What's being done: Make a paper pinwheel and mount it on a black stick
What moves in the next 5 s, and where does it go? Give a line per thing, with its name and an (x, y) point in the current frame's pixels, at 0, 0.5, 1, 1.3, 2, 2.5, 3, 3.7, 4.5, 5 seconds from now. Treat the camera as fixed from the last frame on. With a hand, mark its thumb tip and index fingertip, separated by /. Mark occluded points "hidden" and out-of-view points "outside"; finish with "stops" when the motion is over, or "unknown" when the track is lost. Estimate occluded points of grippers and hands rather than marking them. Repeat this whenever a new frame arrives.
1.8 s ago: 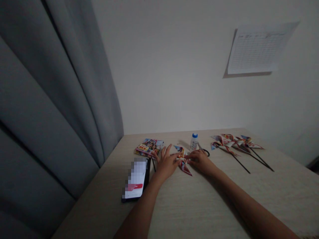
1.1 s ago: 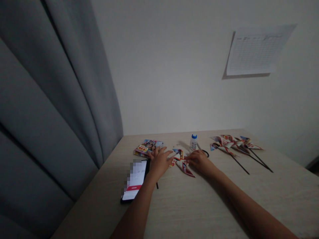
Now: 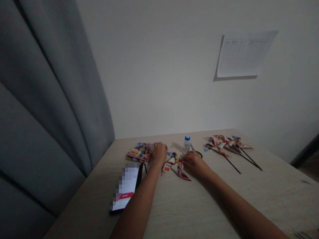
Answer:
left hand: (167, 149)/(169, 150) (168, 149)/(168, 149) (167, 149)/(168, 149) (169, 152)/(170, 154) (173, 162)/(174, 163) (173, 161)/(174, 162) (174, 162)/(176, 162) (172, 160)/(173, 160) stops

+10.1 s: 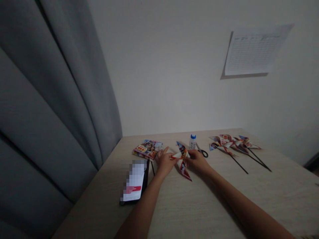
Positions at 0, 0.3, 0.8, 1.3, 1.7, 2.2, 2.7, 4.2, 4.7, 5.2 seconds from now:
printed paper pinwheel: (182, 157) (181, 158) (181, 160) (180, 162) (181, 161) (181, 162) (181, 161) (179, 164) (183, 161) (184, 159)
thin black stick: (153, 169) (153, 169) (153, 169) (153, 169) (153, 169) (154, 182) (153, 185) (153, 178) (155, 173) (157, 162)
left hand: (177, 159)/(175, 155) (175, 158)/(174, 155) (175, 161)/(172, 155) (161, 164)/(163, 158) (152, 167)/(153, 155) (152, 171)/(149, 159) (151, 167)/(150, 165) (157, 167)/(159, 161) (160, 166)/(159, 158) (163, 155)/(164, 156)

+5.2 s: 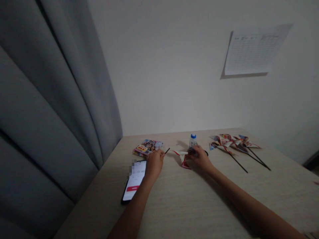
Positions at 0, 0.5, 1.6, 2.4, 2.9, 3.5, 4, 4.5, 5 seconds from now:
printed paper pinwheel: (184, 158) (186, 161) (184, 162) (184, 161) (185, 161) (185, 161) (186, 158) (185, 164) (184, 166)
thin black stick: (158, 161) (158, 161) (172, 163) (173, 163) (173, 162) (173, 162) (171, 161) (169, 168) (153, 173)
left hand: (163, 155)/(164, 155) (165, 155)/(168, 154) (176, 163)/(177, 162) (176, 162)/(177, 162) (175, 161)/(176, 161) (175, 160)/(177, 161) (175, 160)/(177, 159) (174, 166)/(174, 165) (173, 167)/(174, 166)
right hand: (190, 155)/(188, 153) (194, 159)/(189, 158) (191, 160)/(187, 159) (191, 159)/(186, 155) (190, 159)/(186, 156) (190, 159)/(187, 156) (188, 158)/(189, 158) (187, 165)/(189, 165) (187, 166)/(189, 167)

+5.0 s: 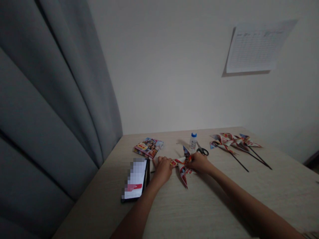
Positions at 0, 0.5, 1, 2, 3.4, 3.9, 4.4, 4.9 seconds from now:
printed paper pinwheel: (184, 165) (183, 164) (184, 164) (183, 163) (186, 162) (188, 157) (186, 150) (181, 134)
thin black stick: (153, 172) (153, 172) (152, 172) (153, 171) (154, 171) (174, 163) (173, 159) (173, 152)
left hand: (173, 166)/(174, 165) (173, 165)/(172, 162) (173, 165)/(172, 159) (173, 165)/(173, 158) (173, 164)/(173, 154) (168, 166)/(168, 166) (167, 163)/(167, 163) (169, 157)/(170, 159)
right hand: (187, 165)/(189, 165) (186, 165)/(188, 165) (186, 164)/(188, 165) (186, 165)/(187, 164) (187, 163)/(188, 163) (190, 158)/(190, 156) (189, 154)/(190, 155) (198, 150)/(196, 145)

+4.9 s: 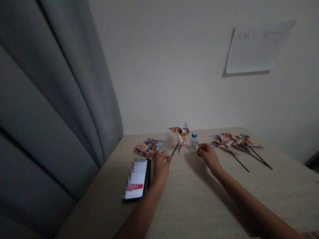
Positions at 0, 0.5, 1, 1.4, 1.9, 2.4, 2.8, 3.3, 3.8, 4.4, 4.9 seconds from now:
printed paper pinwheel: (181, 134) (183, 136) (176, 138) (177, 138) (188, 127) (202, 130) (208, 133) (208, 140) (208, 142) stops
thin black stick: (174, 152) (178, 160) (179, 162) (182, 162) (190, 152) (207, 153) (213, 152) (216, 156) (217, 157) stops
left hand: (169, 157)/(171, 159) (176, 162)/(178, 163) (176, 164)/(178, 164) (177, 163)/(177, 164) (188, 157)/(189, 157) (204, 157)/(206, 156) (211, 157)/(211, 155) (215, 160)/(213, 156) (215, 161)/(214, 157) (209, 164)/(208, 160) (180, 165)/(177, 159)

